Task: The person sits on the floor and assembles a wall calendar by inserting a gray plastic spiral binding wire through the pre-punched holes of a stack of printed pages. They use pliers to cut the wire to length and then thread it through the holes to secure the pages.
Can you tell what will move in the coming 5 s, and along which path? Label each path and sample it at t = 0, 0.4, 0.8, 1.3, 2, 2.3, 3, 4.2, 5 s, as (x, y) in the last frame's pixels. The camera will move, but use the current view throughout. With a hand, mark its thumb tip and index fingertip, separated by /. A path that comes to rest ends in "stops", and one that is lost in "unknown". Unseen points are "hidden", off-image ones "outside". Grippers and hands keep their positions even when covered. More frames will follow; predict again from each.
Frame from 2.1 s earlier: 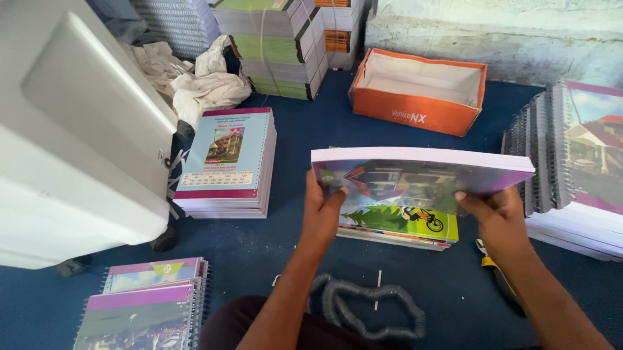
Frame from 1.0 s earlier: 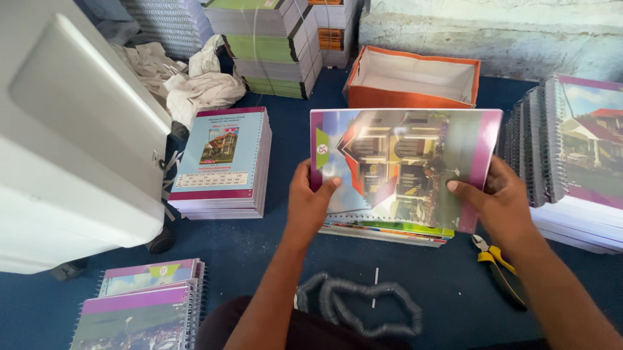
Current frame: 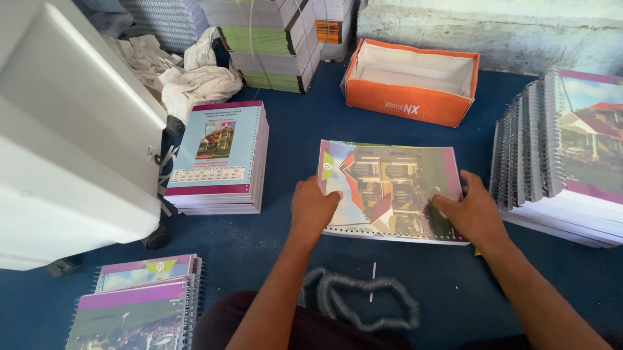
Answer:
left hand: (338, 194)/(326, 185) (339, 197)/(303, 170) (305, 196)/(297, 196) (322, 255)/(313, 260) (320, 238)/(311, 225) (320, 235)/(313, 225) (322, 235)/(314, 223) (323, 241)/(309, 224) (312, 287)/(305, 270)
right hand: (432, 199)/(467, 173) (434, 200)/(468, 173) (445, 192)/(478, 170) (461, 204)/(485, 173) (440, 221)/(460, 200) (440, 221)/(462, 200) (444, 217)/(453, 228) (452, 215)/(468, 221) (462, 211)/(486, 199)

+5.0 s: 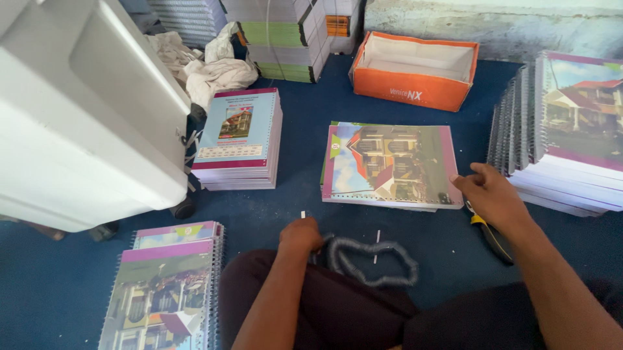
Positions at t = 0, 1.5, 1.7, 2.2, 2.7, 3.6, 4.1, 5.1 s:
gray plastic spiral binding coil: (336, 253) (436, 260) (422, 262) (378, 252) (395, 246) (389, 172) (395, 172) (390, 182)
left hand: (317, 250)/(312, 237) (474, 187)/(447, 142) (459, 174)/(461, 153) (418, 185)/(420, 166) (433, 204)/(424, 170) (405, 180)/(403, 165) (411, 183)/(409, 175) (405, 191)/(400, 186)
right hand: (454, 178)/(477, 169) (434, 229)/(450, 225) (418, 226)/(447, 217) (457, 204)/(460, 205) (436, 190)/(432, 191) (424, 184)/(426, 176) (429, 182)/(434, 175) (411, 208)/(415, 181)

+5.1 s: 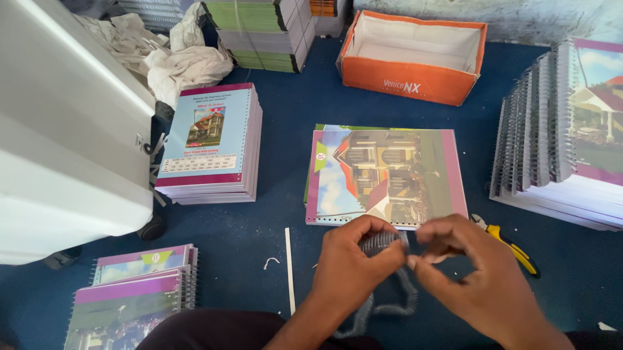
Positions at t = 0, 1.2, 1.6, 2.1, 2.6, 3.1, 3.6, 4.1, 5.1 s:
gray plastic spiral binding coil: (383, 242) (390, 243) (397, 240) (394, 239) (396, 243) (395, 239) (397, 243) (397, 237) (361, 283)
left hand: (402, 245)/(396, 235) (411, 247)/(410, 246) (407, 244)/(413, 240) (405, 246)/(408, 241) (412, 251)/(415, 240) (404, 243)/(411, 237) (414, 254)/(414, 242) (402, 241)/(410, 234) (396, 239)/(406, 229)
right hand: (410, 264)/(415, 228) (415, 270)/(408, 228) (426, 262)/(419, 225) (424, 266)/(417, 228) (422, 264)/(418, 228) (433, 268)/(425, 232) (420, 267)/(418, 231) (436, 261)/(432, 231) (436, 256)/(433, 225)

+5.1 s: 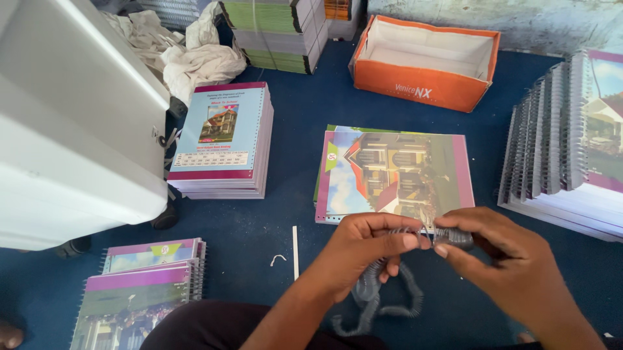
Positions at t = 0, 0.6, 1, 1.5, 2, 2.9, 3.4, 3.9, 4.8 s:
gray plastic spiral binding coil: (370, 280) (396, 244) (375, 282) (372, 289) (372, 291) (370, 297) (372, 283) (370, 297) (370, 297)
left hand: (407, 237)/(416, 229) (423, 251)/(417, 240) (413, 241)/(423, 230) (414, 246)/(413, 237) (421, 248)/(422, 235) (421, 251)/(421, 239) (412, 243)/(419, 230) (421, 252)/(421, 239) (416, 252)/(418, 238)
right hand: (445, 256)/(442, 226) (425, 271)/(421, 229) (437, 258)/(436, 229) (424, 267)/(422, 227) (426, 263)/(426, 227) (426, 266)/(423, 230) (439, 262)/(440, 226) (430, 272)/(423, 236) (426, 271)/(425, 230)

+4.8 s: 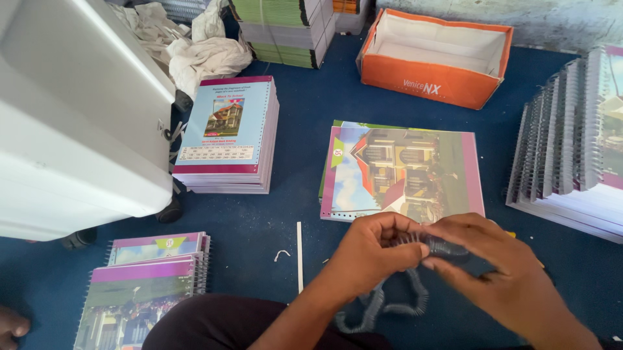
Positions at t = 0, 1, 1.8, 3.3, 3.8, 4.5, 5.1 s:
gray plastic spiral binding coil: (376, 297) (377, 280) (379, 288) (377, 281) (375, 296) (388, 289) (378, 263)
left hand: (424, 252)/(425, 238) (416, 242)/(424, 227) (429, 253)/(429, 234) (411, 246)/(422, 231) (419, 248)/(415, 228) (428, 254)/(434, 242) (391, 212)/(396, 206)
right hand: (433, 271)/(432, 229) (439, 263)/(439, 226) (442, 269)/(440, 231) (434, 266)/(437, 226) (423, 276)/(413, 234) (445, 253)/(436, 233) (487, 217)/(493, 208)

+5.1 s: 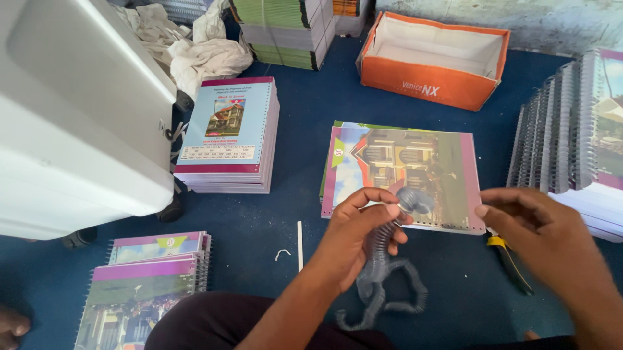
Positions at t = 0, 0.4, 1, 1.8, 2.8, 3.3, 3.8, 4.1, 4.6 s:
gray plastic spiral binding coil: (378, 258) (367, 258) (360, 263) (360, 266) (362, 265) (363, 267) (360, 276) (356, 285) (351, 286)
yellow and black cutting pliers: (504, 253) (508, 250) (505, 241) (508, 216) (417, 255) (416, 259) (404, 265) (401, 271) (395, 260)
left hand: (391, 208)/(395, 202) (375, 200)/(379, 194) (358, 195)/(364, 192) (353, 194)/(360, 188) (374, 203)/(379, 197) (378, 209)/(385, 203) (386, 198)/(397, 212) (384, 198)/(397, 207) (373, 195)/(381, 213)
right hand: (483, 214)/(489, 205) (498, 236)/(513, 233) (499, 253)/(515, 243) (500, 210)/(497, 216) (421, 246)/(409, 252) (420, 252)/(405, 255) (403, 264)/(402, 259) (390, 275)/(390, 277) (378, 272)/(394, 281)

